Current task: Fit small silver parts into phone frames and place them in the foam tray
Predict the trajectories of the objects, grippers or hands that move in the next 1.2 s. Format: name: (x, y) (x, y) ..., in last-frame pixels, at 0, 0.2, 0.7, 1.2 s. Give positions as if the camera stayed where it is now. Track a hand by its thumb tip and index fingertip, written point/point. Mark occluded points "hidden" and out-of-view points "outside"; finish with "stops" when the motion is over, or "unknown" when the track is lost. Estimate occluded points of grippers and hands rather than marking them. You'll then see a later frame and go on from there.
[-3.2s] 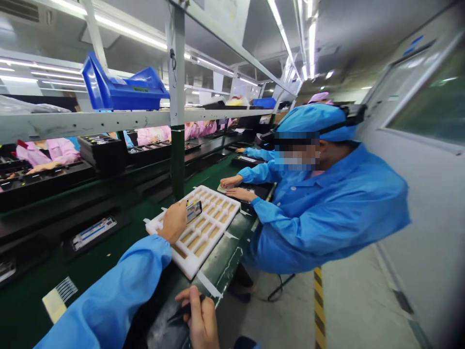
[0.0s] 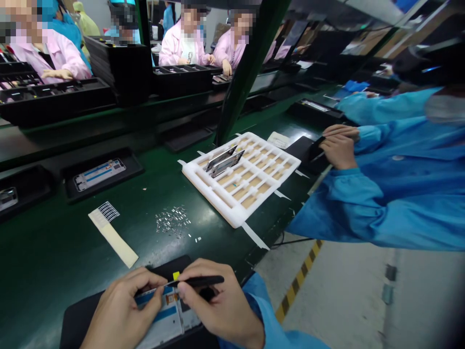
black tweezers: (198, 281) (197, 287) (196, 300) (223, 279)
left hand: (159, 286)/(166, 291) (164, 285)/(169, 287) (155, 295)/(162, 281) (114, 218)/(110, 218)
right hand: (180, 285)/(175, 286) (181, 291)/(173, 288) (179, 296)/(169, 294) (204, 276)/(196, 278)

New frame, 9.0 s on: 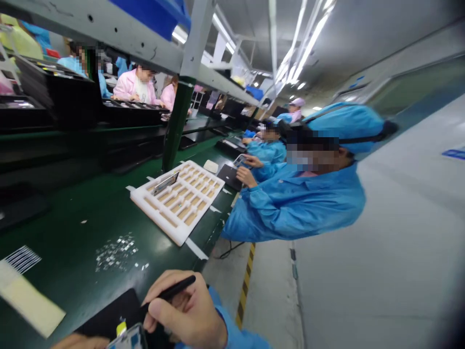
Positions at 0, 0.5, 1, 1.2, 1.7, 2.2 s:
black tweezers: (169, 292) (143, 325) (144, 323) (145, 323) (147, 336) (147, 343)
right hand: (149, 302)/(145, 305) (123, 342)/outside (125, 337)/outside (125, 337)/outside outside/(117, 347) outside/(116, 348)

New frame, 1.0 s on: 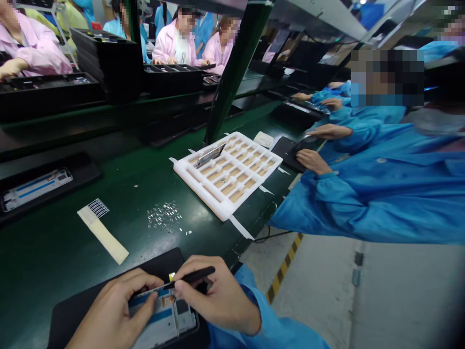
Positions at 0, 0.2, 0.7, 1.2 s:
black tweezers: (191, 277) (192, 277) (195, 289) (195, 294)
right hand: (176, 283)/(170, 290) (176, 283)/(170, 290) (178, 293)/(169, 288) (178, 296)/(169, 289)

